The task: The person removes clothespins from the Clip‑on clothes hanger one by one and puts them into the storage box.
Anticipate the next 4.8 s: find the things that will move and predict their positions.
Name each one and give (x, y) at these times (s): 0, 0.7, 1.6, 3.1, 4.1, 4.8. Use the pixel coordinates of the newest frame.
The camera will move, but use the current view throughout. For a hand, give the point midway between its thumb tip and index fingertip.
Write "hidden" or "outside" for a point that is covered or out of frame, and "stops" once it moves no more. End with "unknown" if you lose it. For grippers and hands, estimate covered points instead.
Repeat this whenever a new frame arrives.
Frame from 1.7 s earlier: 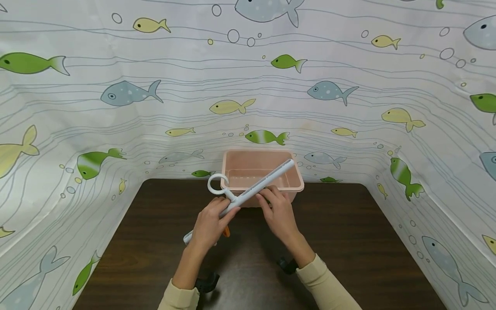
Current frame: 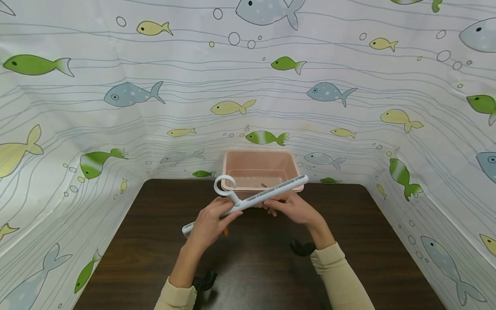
white clip-on clothes hanger: (241, 205) (247, 206) (241, 202) (234, 202) (227, 203) (228, 203)
teal clothespin: hidden (279, 210) (273, 203) (265, 172) hidden hidden
orange clothespin: (226, 232) (229, 231) (226, 229) (219, 229) (213, 230) (214, 231)
left hand: (234, 216) (240, 214) (235, 211) (228, 211) (220, 212) (222, 210)
right hand: (260, 206) (265, 208) (264, 199) (261, 173) (263, 168) (263, 180)

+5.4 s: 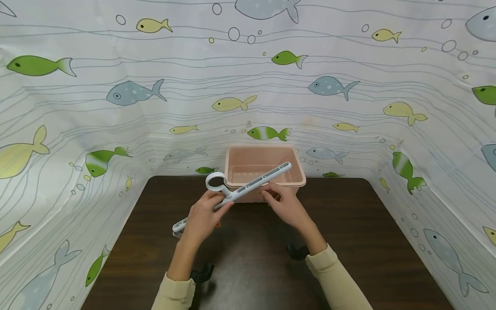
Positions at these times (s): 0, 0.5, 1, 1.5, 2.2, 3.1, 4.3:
white clip-on clothes hanger: (231, 196) (237, 199) (245, 204) (246, 205) (249, 202) (257, 201) (272, 196)
grey clothespin: (177, 234) (180, 232) (187, 232) (189, 230) (189, 224) hidden hidden
orange clothespin: (219, 225) hidden hidden hidden hidden (236, 218) (249, 213)
left hand: (226, 204) (231, 207) (239, 211) (241, 211) (239, 208) (235, 209) (232, 200)
right hand: (256, 194) (252, 193) (249, 203) (247, 207) (250, 204) (260, 203) (274, 199)

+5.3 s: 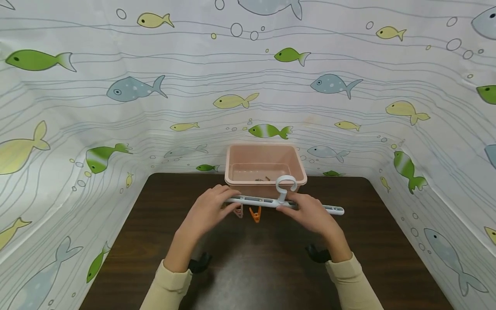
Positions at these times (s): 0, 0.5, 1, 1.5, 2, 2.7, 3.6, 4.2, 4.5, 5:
white clip-on clothes hanger: (280, 203) (282, 204) (283, 205) (287, 205) (286, 205) (283, 207) (277, 213) (274, 215) stops
grey clothespin: hidden hidden hidden (226, 200) (227, 200) (222, 199) (214, 200) (212, 198) stops
pink clothespin: (239, 211) (241, 208) (242, 209) (249, 207) (247, 206) (242, 207) (238, 210) stops
left hand: (235, 203) (233, 199) (232, 200) (227, 189) (230, 197) (226, 201) (218, 199) (215, 200) (216, 199) (216, 193)
right hand: (275, 210) (276, 210) (275, 209) (281, 210) (279, 210) (275, 211) (270, 216) (267, 218) stops

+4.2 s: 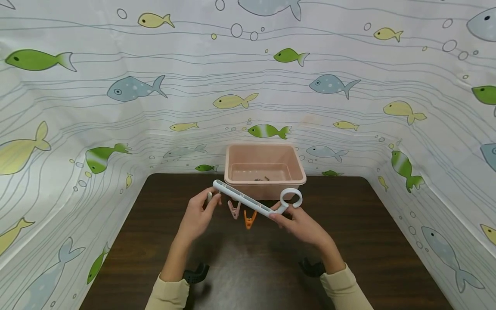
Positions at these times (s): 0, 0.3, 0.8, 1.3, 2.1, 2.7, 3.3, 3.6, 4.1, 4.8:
white clip-on clothes hanger: (274, 214) (275, 215) (276, 216) (276, 216) (282, 216) (291, 214) (298, 216) (300, 217) (302, 216) (306, 216)
grey clothespin: (212, 197) (213, 196) (215, 196) (216, 194) (220, 191) (223, 184) (238, 176) (248, 172) (251, 166) (250, 164)
pink clothespin: (234, 210) (234, 210) (235, 210) (235, 211) (242, 209) (253, 204) (260, 205) (262, 205) (263, 205) (268, 203)
orange clothespin: (250, 220) (249, 220) (250, 221) (250, 222) (257, 221) (267, 218) (273, 217) (275, 219) (277, 218) (281, 216)
left hand: (216, 199) (216, 198) (216, 193) (217, 191) (221, 189) (224, 182) (242, 173) (250, 173) (251, 168) (251, 165)
right hand: (267, 217) (268, 218) (268, 220) (268, 219) (274, 217) (285, 216) (291, 217) (293, 219) (295, 218) (299, 217)

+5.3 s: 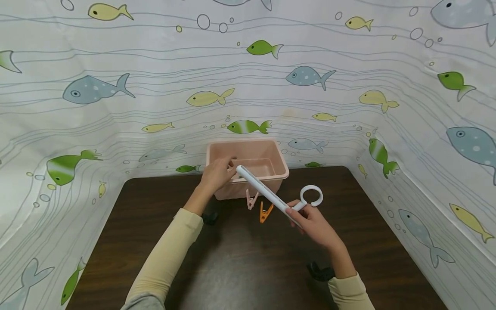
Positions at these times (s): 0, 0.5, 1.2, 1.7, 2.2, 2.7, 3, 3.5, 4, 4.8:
white clip-on clothes hanger: (289, 211) (287, 210) (282, 210) (278, 211) (278, 210) (277, 213) stops
pink clothespin: (251, 200) (249, 201) (242, 200) (239, 202) (239, 201) (237, 199) (236, 198) (234, 198) stops
orange clothespin: (264, 213) (262, 213) (256, 212) (253, 214) stops
left hand: (233, 164) (233, 171) (235, 186) (240, 197) (239, 205) (237, 202) (238, 202) (237, 203) (237, 200) (235, 200)
right hand: (283, 213) (280, 212) (274, 211) (271, 212) (271, 212) stops

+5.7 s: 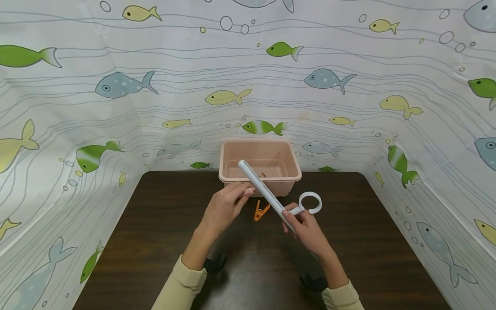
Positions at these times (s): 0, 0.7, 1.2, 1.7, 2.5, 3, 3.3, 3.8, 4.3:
pink clothespin: (248, 191) (247, 192) (247, 191) (247, 188) (250, 175) (258, 164) (260, 162) (259, 155) (259, 156)
left hand: (249, 192) (248, 192) (247, 192) (246, 191) (251, 178) (259, 166) (257, 164) (254, 159) (251, 160)

